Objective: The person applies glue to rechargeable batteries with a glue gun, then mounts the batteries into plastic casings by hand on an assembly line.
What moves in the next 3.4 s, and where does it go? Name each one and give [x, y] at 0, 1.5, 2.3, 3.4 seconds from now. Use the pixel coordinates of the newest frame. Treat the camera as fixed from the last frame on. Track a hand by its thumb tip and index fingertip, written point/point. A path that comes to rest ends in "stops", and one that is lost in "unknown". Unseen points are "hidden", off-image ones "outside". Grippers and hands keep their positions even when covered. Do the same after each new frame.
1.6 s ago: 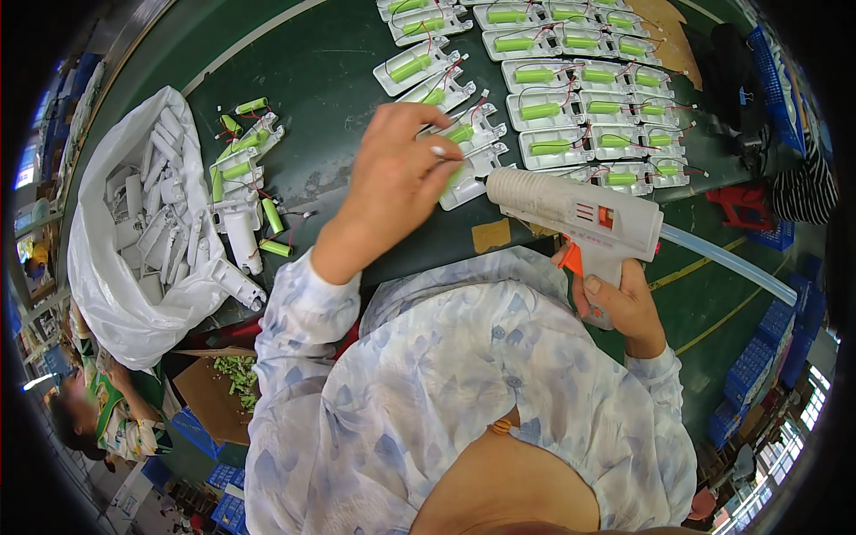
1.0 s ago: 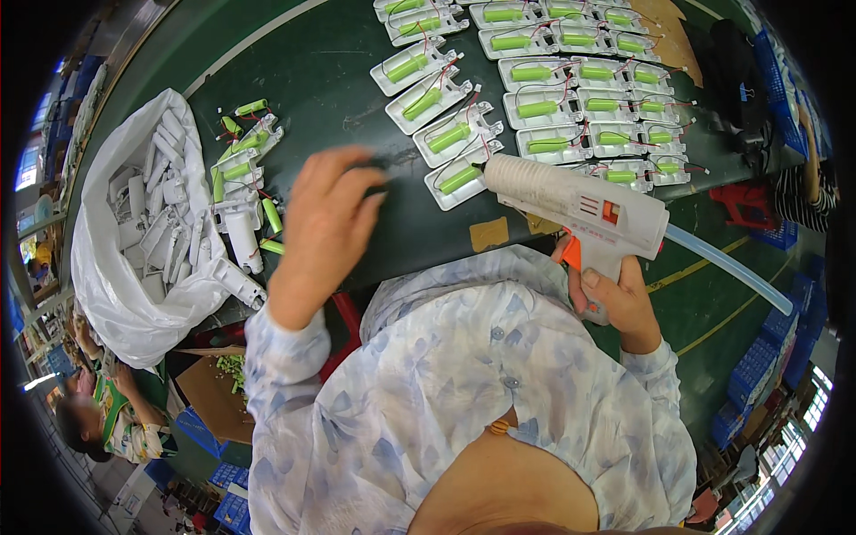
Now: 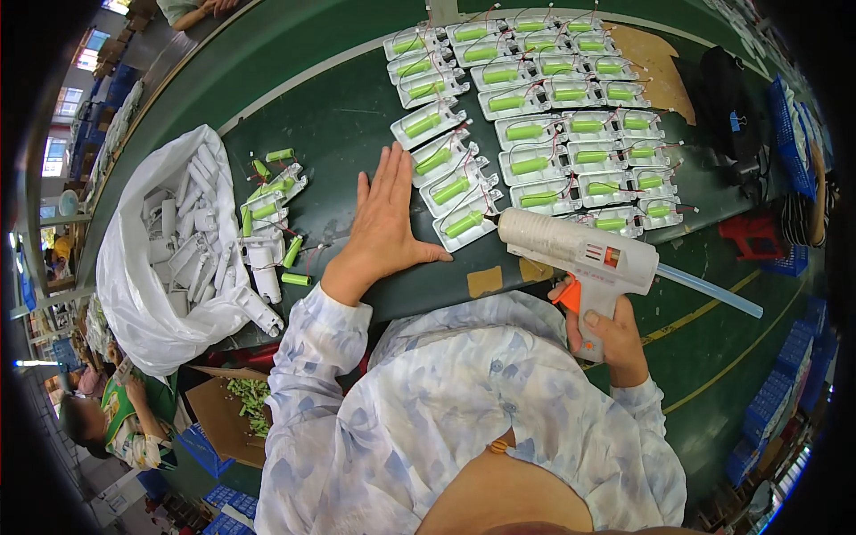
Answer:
white hot glue gun: [588, 262] [581, 225] [515, 277] [531, 286]
white casing with green battery: [467, 223] [473, 207] stops
white casing with green battery: [436, 159] [447, 143] stops
white plastic casing: [265, 274] [243, 265] [415, 253] [427, 252]
green battery with wires: [297, 280] [297, 280] [318, 279] [411, 258]
left hand: [442, 258]/[403, 150] [271, 266]/[214, 241] [323, 285]/[315, 272] [411, 249]/[421, 241]
right hand: [588, 316]/[568, 281] [596, 294]/[567, 249] [528, 331]/[511, 290] [540, 341]/[528, 284]

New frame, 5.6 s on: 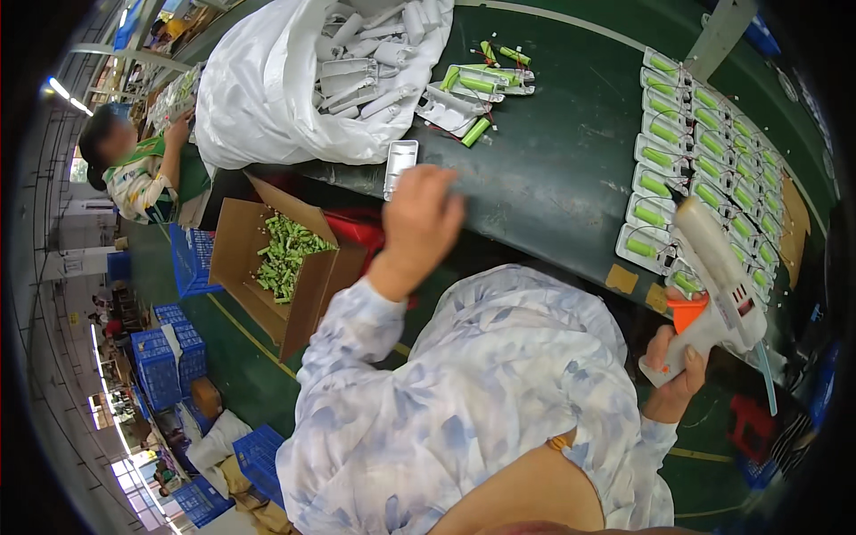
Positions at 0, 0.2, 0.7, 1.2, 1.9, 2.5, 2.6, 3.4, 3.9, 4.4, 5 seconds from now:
white hot glue gun: [712, 284] [693, 254] [690, 244] [694, 234] [708, 222] [695, 260] [696, 262] [692, 255] [688, 253] [684, 250] [682, 237]
white plastic casing: [400, 169] [399, 163] [580, 198] [591, 187] stops
white plastic casing: [451, 108] [451, 108] [451, 108] [454, 100] [461, 100] [487, 105] [533, 127] [550, 132] [541, 134] [541, 134] [565, 149]
white plastic casing: [444, 120] [444, 120] [444, 120] [448, 109] [454, 94] [508, 143] [543, 185] [543, 185] [523, 202] [536, 167] [566, 192]
left hand: [455, 197]/[460, 175] [402, 182]/[417, 167] [566, 189]/[571, 184] [457, 108]/[442, 98] [459, 125]/[457, 120] [476, 136]/[477, 131] [517, 157]/[522, 151] [523, 155]/[550, 145] [492, 195]/[500, 182] [507, 169]/[496, 167] [552, 175]/[566, 161]
right hand: [692, 350]/[693, 288] [673, 323]/[670, 260] [666, 307]/[658, 251] [675, 293]/[666, 240] [690, 276]/[679, 230] [663, 312]/[664, 257] [662, 313]/[664, 260] [665, 304]/[662, 253] [659, 303]/[656, 253] [658, 300]/[654, 250] [654, 293]/[648, 245]

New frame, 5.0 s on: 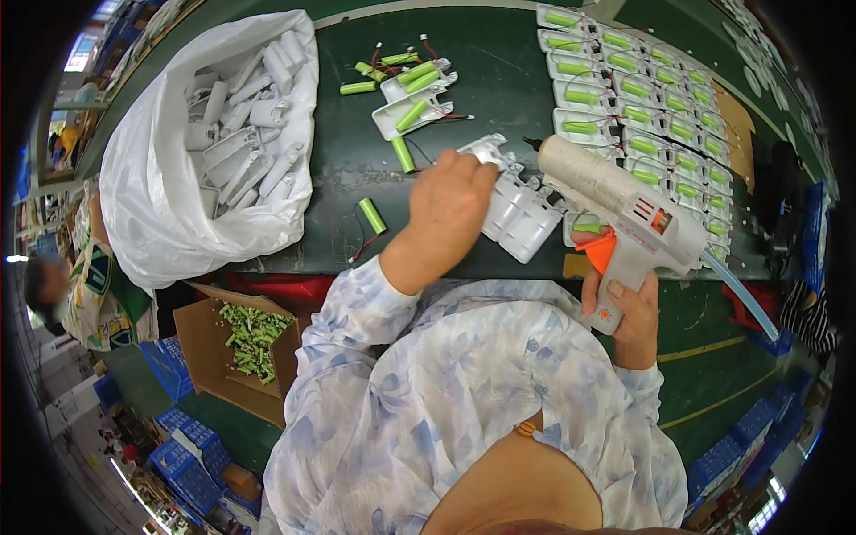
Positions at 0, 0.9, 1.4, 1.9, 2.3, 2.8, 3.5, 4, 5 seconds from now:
white hot glue gun: [631, 214] [556, 209] [571, 207] [581, 215] [582, 202] [580, 213] [593, 260] [600, 257] [600, 248]
white plastic casing: [481, 154] [470, 167] [470, 167] [488, 159] [476, 164] stops
green battery with wires: [403, 154] [402, 172] [401, 189] [436, 178] [468, 168] stops
green battery with wires: [412, 114] [412, 114] [412, 114] [412, 114] [422, 105] [419, 103] [415, 100] [494, 208] [501, 209]
left hand: [476, 185]/[486, 167] [401, 179]/[390, 149] [406, 170]/[396, 149] [480, 157]/[482, 149] [426, 124]/[424, 116] [413, 119]/[424, 101] [408, 105]/[419, 84] [495, 201]/[504, 191] [400, 194]/[413, 180]
right hand: [615, 284]/[596, 229] [563, 270]/[552, 254] [572, 271]/[560, 253] [578, 282]/[566, 249] [576, 269]/[563, 247] [576, 276]/[563, 245] [595, 315]/[585, 295] [598, 318]/[589, 269] [596, 301]/[584, 276]

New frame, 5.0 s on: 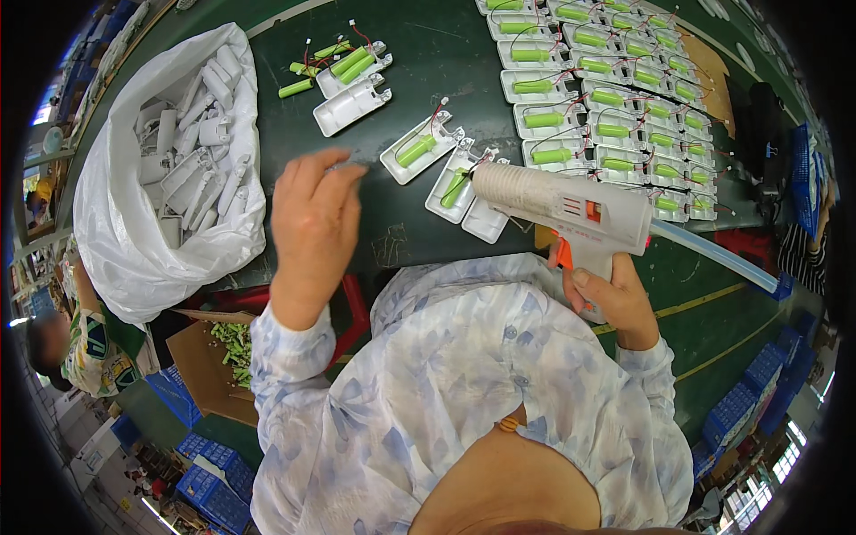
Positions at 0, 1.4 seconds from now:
white hot glue gun: [572, 214] [595, 248]
left hand: [350, 190]/[358, 174] [412, 210]/[416, 201]
right hand: [576, 272]/[559, 246] [597, 304]/[585, 266]

